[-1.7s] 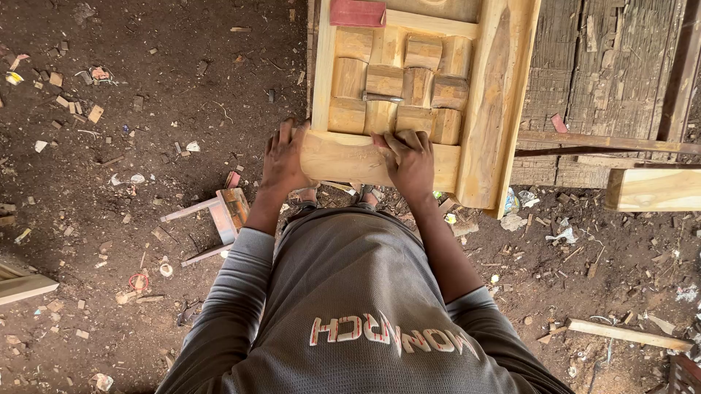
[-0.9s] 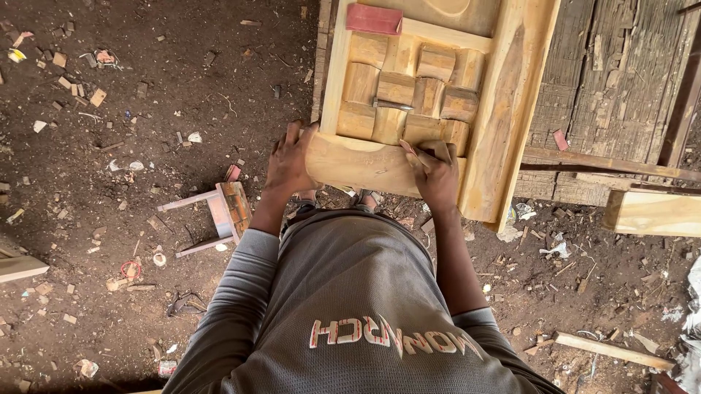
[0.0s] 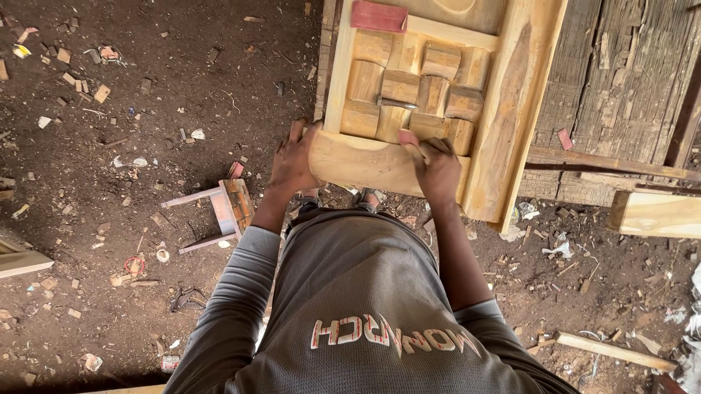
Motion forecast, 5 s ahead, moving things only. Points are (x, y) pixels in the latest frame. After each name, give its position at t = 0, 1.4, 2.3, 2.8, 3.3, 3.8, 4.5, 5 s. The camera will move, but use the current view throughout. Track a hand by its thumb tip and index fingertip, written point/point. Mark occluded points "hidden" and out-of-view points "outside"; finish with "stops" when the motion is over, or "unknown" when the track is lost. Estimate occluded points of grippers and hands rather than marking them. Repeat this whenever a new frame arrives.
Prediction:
small piece of red sandpaper: (407, 138) (395, 150) (412, 150) (411, 150) (412, 151) (408, 149) (399, 149) (392, 150)
right hand: (406, 145)/(419, 151) (390, 157)/(394, 150) (418, 162)/(413, 146) (415, 157)/(416, 142) (410, 150)/(412, 137) (414, 151)/(414, 137) (394, 159)/(395, 144) (402, 159)/(397, 140)

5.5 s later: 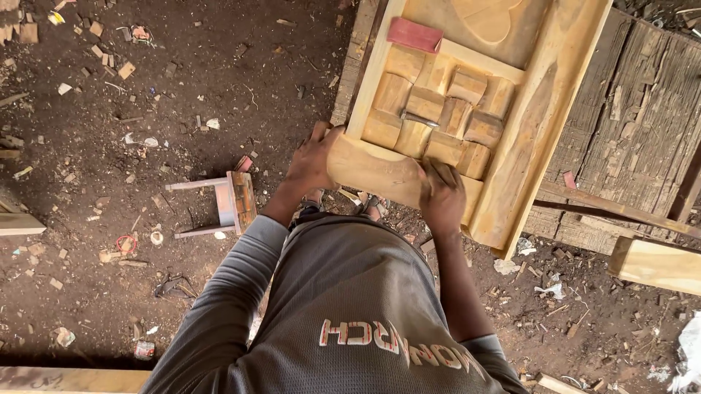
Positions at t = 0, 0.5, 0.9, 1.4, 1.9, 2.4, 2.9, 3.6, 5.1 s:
small piece of red sandpaper: (423, 171) (429, 171) (410, 166) (420, 168) (426, 170) (429, 160) (443, 160) (406, 166) (405, 153)
right hand: (428, 171)/(425, 157) (432, 171)/(431, 158) (418, 174)/(413, 158) (426, 172)/(420, 159) (427, 167)/(424, 159) (436, 166)/(430, 157) (442, 165)/(444, 158) (405, 176)/(406, 165) (409, 160)/(415, 155)

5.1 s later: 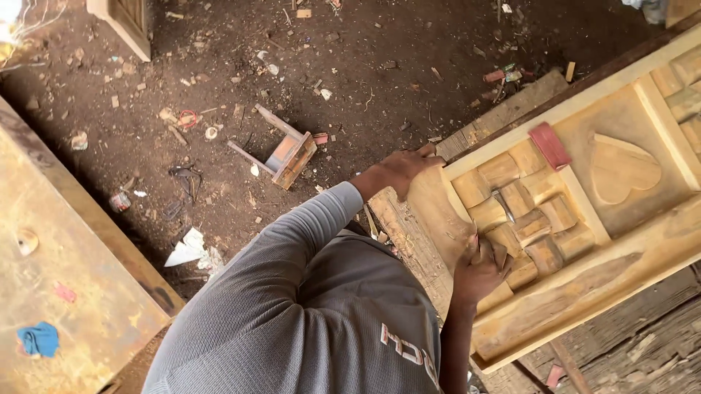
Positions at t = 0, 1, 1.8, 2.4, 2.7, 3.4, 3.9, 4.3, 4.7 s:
small piece of red sandpaper: (475, 231) (474, 237) (467, 235) (466, 224) (461, 208) (436, 181) (441, 188) (438, 189) (431, 192)
left hand: (398, 204)/(443, 165) (406, 200)/(451, 161) (390, 198)/(440, 161) (389, 193)/(437, 158) (388, 193)/(437, 156) (390, 194)/(438, 155) stops
right hand: (475, 239)/(480, 239) (471, 242)/(479, 230) (464, 234)/(475, 229) (466, 224)/(470, 228) (452, 212)/(462, 201) (438, 193)/(437, 177) (441, 199)/(449, 180) (432, 205)/(449, 185) (424, 207)/(435, 188)

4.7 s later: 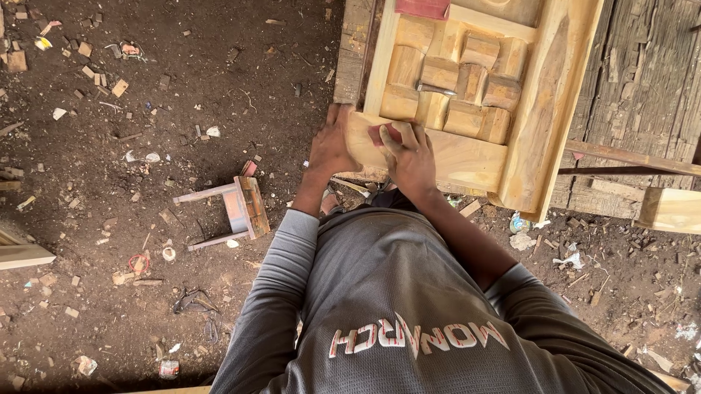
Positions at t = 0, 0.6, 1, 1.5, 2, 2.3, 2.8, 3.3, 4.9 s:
small piece of red sandpaper: (382, 135) (363, 92) (368, 99) (372, 69) (372, 54) (387, 61) (385, 70) (380, 79) (388, 50)
right hand: (390, 150)/(383, 129) (366, 107)/(376, 84) (362, 137)/(364, 93) (355, 75)/(376, 48) (360, 52)/(376, 48) (361, 76)/(392, 44) (359, 85)/(388, 48) (360, 84)/(390, 46) (369, 58)/(394, 19)

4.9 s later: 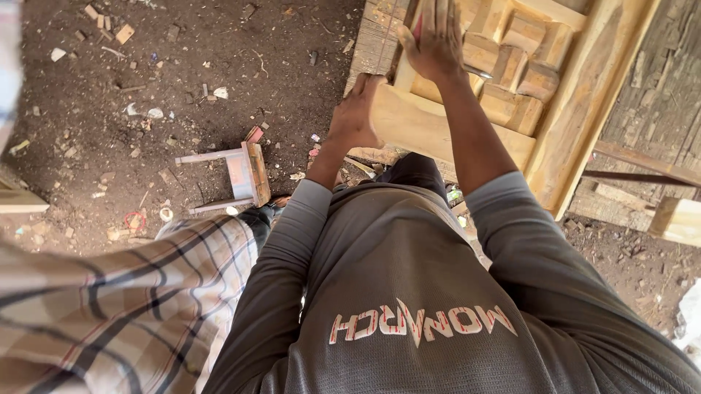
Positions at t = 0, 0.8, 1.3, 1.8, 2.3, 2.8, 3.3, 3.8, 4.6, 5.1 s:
small piece of red sandpaper: (421, 26) (412, 37) (412, 33) (412, 29) (412, 25) (419, 5) (425, 6) (417, 25) (413, 22) outside
right hand: (400, 32)/outside (394, 43)/(421, 12) (399, 48)/(423, 11) (416, 43)/(423, 33) (405, 41)/(415, 11) (411, 41)/(420, 27) (416, 35)/(420, 0) (405, 55)/(415, 23) (406, 51)/(410, 22) (409, 2)/outside

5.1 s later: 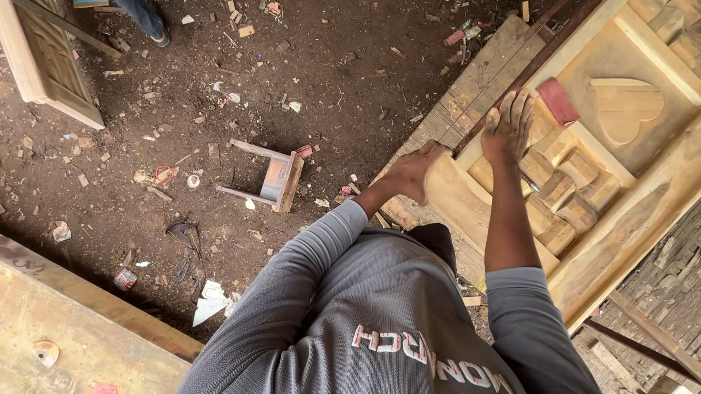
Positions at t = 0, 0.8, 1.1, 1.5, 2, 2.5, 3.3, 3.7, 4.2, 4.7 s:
small piece of red sandpaper: (506, 98) (513, 107) (499, 122) (495, 126) (493, 131) (489, 138) (474, 158) (493, 135) (488, 139) (462, 171)
left hand: (421, 204)/(449, 153) (424, 204)/(452, 153) (425, 206)/(453, 153) (427, 205)/(453, 152) (425, 204)/(452, 151) (433, 202)/(457, 151) stops
right hand: (492, 113)/(513, 92) (497, 124)/(506, 106) (479, 139)/(494, 119) (475, 145)/(490, 123) (475, 145)/(487, 126) (473, 150)/(483, 132) (462, 175)/(472, 153) (466, 149)/(488, 128) (459, 162)/(483, 139) (438, 189)/(466, 162)

